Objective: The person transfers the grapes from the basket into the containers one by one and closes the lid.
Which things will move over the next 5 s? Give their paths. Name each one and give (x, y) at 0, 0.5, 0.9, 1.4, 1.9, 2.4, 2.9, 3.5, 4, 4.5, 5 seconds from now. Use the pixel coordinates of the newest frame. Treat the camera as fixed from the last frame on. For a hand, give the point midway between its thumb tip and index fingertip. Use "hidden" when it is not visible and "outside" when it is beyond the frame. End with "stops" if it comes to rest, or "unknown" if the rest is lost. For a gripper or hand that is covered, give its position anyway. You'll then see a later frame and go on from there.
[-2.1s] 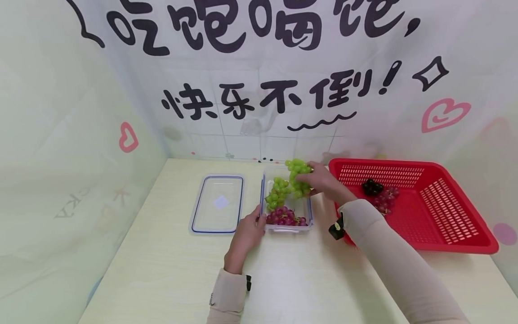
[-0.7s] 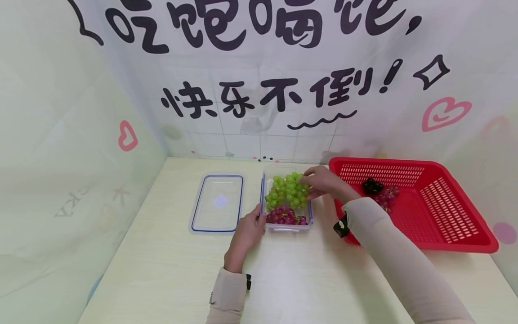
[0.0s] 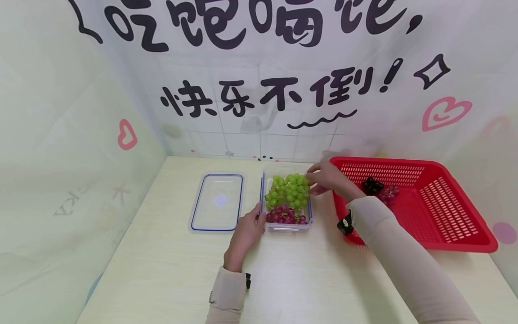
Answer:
right hand: (298, 175) (298, 180) (298, 182) (308, 171) (328, 164) (345, 162) (363, 163) (380, 172) (371, 181) (368, 188) (368, 191)

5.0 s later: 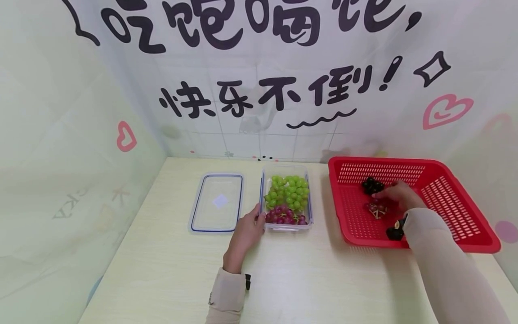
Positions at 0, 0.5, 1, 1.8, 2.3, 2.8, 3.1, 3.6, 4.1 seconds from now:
bunch of red grapes: (380, 205) (378, 205) (379, 205) (384, 201) (386, 194) (388, 185) (383, 179) (370, 173) (345, 172)
right hand: (368, 191) (373, 189) (379, 190) (383, 182) unknown

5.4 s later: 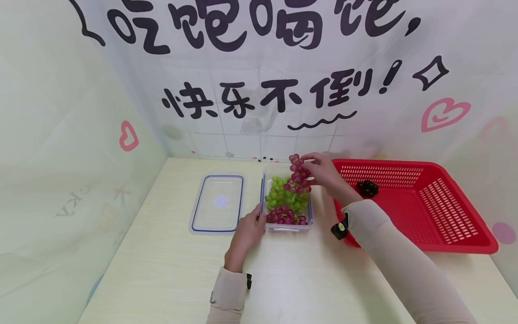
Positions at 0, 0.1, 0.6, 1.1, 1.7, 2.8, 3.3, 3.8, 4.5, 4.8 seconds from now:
bunch of red grapes: (298, 176) (295, 176) (286, 183) (280, 188) stops
right hand: (294, 161) (291, 162) (281, 170) (275, 177) (276, 178) (297, 165) (312, 164) (325, 168) (339, 169) (343, 171)

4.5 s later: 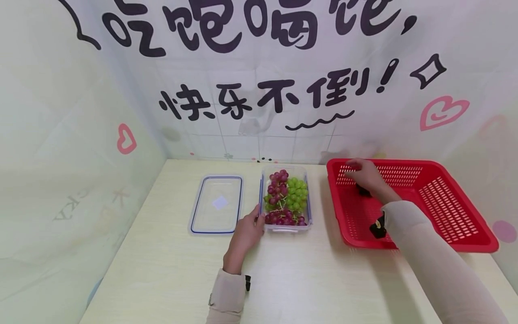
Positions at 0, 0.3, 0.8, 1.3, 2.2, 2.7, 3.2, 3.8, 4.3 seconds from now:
bunch of black grapes: (363, 191) (363, 191) (363, 191) (363, 191) (365, 186) (364, 186) (363, 186) (360, 187) (358, 177)
right hand: (337, 169) (341, 171) (347, 173) (353, 177) (353, 186) (352, 188) (351, 189) (349, 190) (347, 179)

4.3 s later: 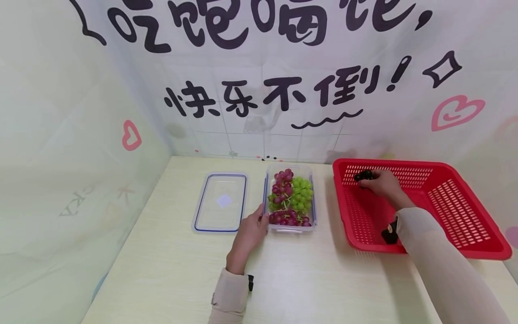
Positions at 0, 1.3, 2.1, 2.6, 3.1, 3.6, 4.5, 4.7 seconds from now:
bunch of black grapes: (366, 178) (357, 156) (336, 153) (321, 154) (313, 159) (307, 163) (299, 168) (298, 168)
right hand: (354, 180) (346, 154) (325, 149) (311, 152) (302, 156) (297, 162) (288, 166) (287, 166)

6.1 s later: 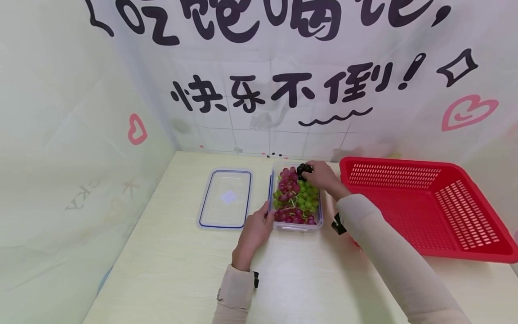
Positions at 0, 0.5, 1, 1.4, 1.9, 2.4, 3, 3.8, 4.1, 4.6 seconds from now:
left hand: (264, 204) (265, 204) (264, 205) (262, 206) (241, 199) (219, 198) (198, 198) (198, 200) (195, 200) (190, 211)
right hand: (297, 168) (300, 168) (302, 167) (300, 163) (282, 162) (251, 176) (236, 190) (236, 200) (239, 202) (240, 204)

